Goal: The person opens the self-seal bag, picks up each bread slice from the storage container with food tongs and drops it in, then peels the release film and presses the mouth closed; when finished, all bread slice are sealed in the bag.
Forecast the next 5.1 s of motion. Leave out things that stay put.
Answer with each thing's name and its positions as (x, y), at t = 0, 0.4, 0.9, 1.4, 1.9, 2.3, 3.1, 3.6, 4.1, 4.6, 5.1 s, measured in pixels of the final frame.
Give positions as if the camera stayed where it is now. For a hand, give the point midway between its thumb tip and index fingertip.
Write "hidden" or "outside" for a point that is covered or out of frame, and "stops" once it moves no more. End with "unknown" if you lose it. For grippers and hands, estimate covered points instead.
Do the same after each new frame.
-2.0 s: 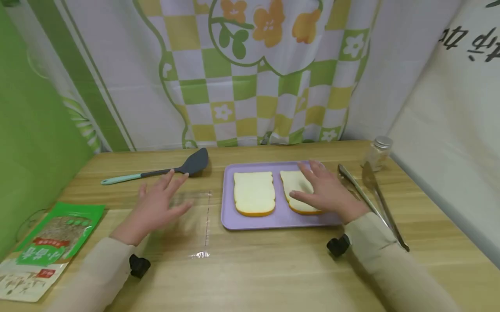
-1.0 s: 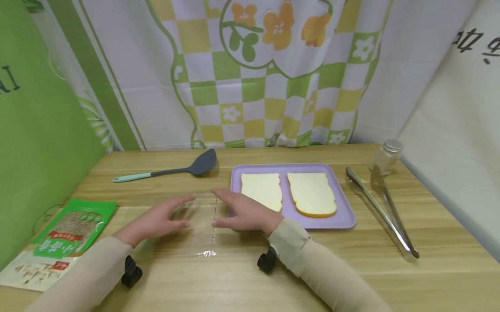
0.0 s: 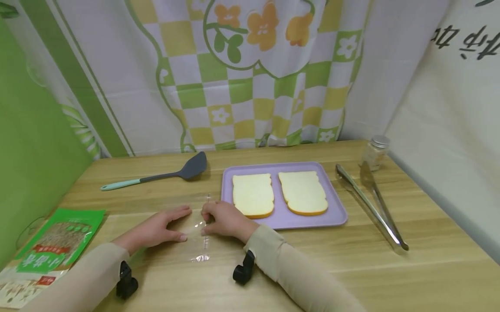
right hand: (209, 226) (208, 226) (208, 226) (208, 227) (207, 225) (206, 226) (205, 225) (215, 210) (288, 185) (350, 184) (380, 196)

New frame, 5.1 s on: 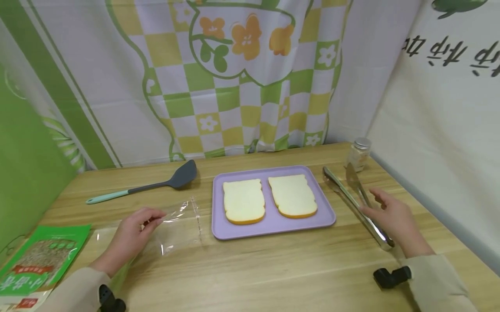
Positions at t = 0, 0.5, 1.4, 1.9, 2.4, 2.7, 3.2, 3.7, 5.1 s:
metal food tongs: (362, 205) (361, 206) (322, 201) (293, 211) (284, 214) (281, 213) (281, 212) (277, 208) (254, 201)
white bread slice: (244, 201) (244, 201) (244, 201) (244, 201) (244, 201) (239, 202) (236, 204) (234, 199) (228, 187)
right hand: (365, 195) (361, 202) (324, 199) (298, 208) (290, 210) (287, 210) (286, 210) (283, 207) (257, 205)

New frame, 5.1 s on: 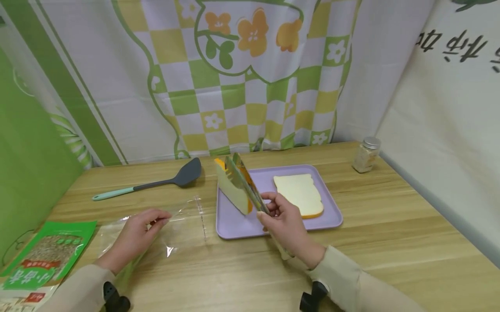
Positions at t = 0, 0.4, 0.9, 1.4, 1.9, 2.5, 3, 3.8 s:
metal food tongs: (259, 204) (285, 194) (291, 205) (301, 206) (305, 203) (297, 204) (280, 218) (258, 229)
white bread slice: (233, 186) (253, 185) (254, 186) (257, 185) (257, 183) (244, 189) (225, 217) (202, 233)
left hand: (174, 218) (175, 217) (177, 218) (176, 218) (178, 219) (179, 217) (179, 216) (186, 219)
right hand: (262, 205) (289, 198) (295, 208) (310, 209) (312, 204) (306, 206) (290, 217) (269, 226)

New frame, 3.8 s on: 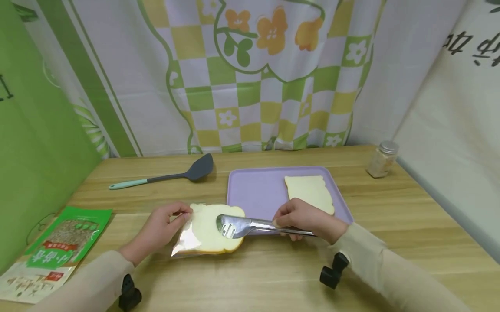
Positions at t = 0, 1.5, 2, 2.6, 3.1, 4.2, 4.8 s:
clear self-seal plastic bag: (172, 227) (174, 229) (171, 229) (172, 227) (175, 222) (169, 224) (163, 221)
metal food tongs: (268, 228) (249, 228) (246, 229) (245, 227) (244, 228) (241, 223) (239, 225)
white bread slice: (212, 229) (196, 230) (194, 232) (193, 230) (192, 229) (191, 220) (188, 222)
left hand: (197, 214) (197, 213) (193, 211) (186, 208) (190, 210) (183, 207) (177, 197)
right hand: (278, 225) (259, 226) (256, 225) (255, 224) (254, 225) (251, 222) (247, 224)

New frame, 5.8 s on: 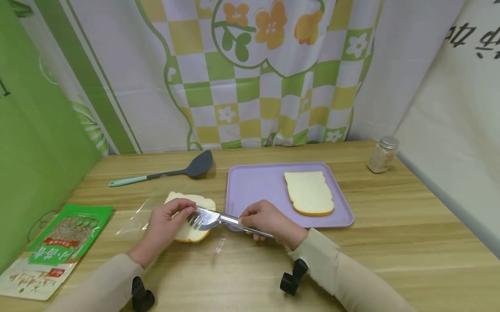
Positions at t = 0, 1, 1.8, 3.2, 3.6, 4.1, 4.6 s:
metal food tongs: (233, 223) (227, 223) (228, 220) (224, 223) (224, 223) (226, 220) (221, 222)
white bread slice: (187, 217) (181, 215) (175, 212) (178, 220) (178, 220) (176, 214) (174, 218)
right hand: (244, 223) (237, 223) (237, 221) (233, 223) (234, 225) (237, 220) (231, 222)

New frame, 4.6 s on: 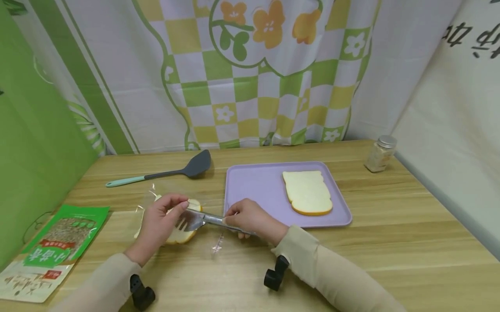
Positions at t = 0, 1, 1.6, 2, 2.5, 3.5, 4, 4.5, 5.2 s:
white bread slice: (172, 218) (176, 218) (177, 221) (173, 218) (176, 220) (165, 212) (163, 213) (167, 212) (162, 216)

